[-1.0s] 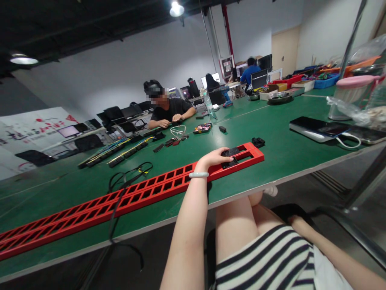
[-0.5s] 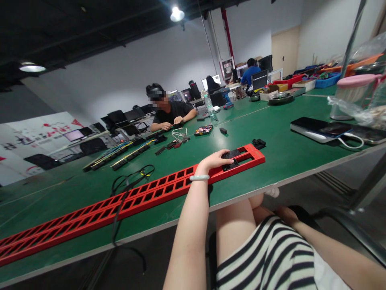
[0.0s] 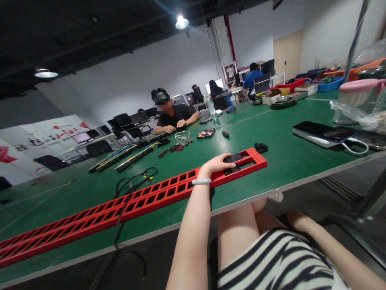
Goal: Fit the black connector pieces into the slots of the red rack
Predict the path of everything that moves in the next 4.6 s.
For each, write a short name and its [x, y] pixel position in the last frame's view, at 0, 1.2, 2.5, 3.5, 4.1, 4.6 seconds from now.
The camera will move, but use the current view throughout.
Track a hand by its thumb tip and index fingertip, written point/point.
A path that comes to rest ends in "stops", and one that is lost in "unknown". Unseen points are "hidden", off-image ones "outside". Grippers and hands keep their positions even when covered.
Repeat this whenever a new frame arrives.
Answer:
small black connector piece: hidden [259, 146] [258, 143] [243, 145] stops

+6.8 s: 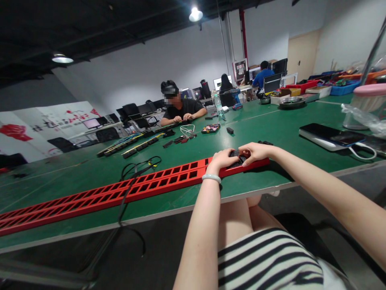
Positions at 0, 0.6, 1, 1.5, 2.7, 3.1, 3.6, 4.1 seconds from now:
right hand: [246, 167]/[243, 159] [245, 166]/[243, 159] [245, 166]/[244, 159] [245, 167]/[243, 159] [246, 166]/[244, 159] [244, 164]/[244, 160] [257, 133]/[261, 138] [255, 136]/[258, 140]

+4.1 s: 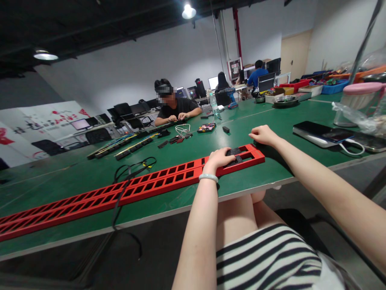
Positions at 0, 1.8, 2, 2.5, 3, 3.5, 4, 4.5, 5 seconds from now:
small black connector piece: hidden hidden [257, 143] [256, 142] [254, 142] [253, 139] [242, 144] [240, 151] [241, 154]

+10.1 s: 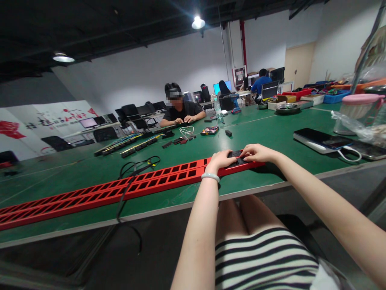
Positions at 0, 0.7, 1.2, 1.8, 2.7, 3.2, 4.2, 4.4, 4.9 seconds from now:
small black connector piece: hidden hidden [259, 148] [262, 139] [248, 155] [248, 156] stops
right hand: [246, 160]/[241, 158] [257, 148]/[253, 144] [258, 152]/[257, 150] [257, 145]/[259, 136] [250, 163]/[245, 154] [249, 163]/[245, 156] stops

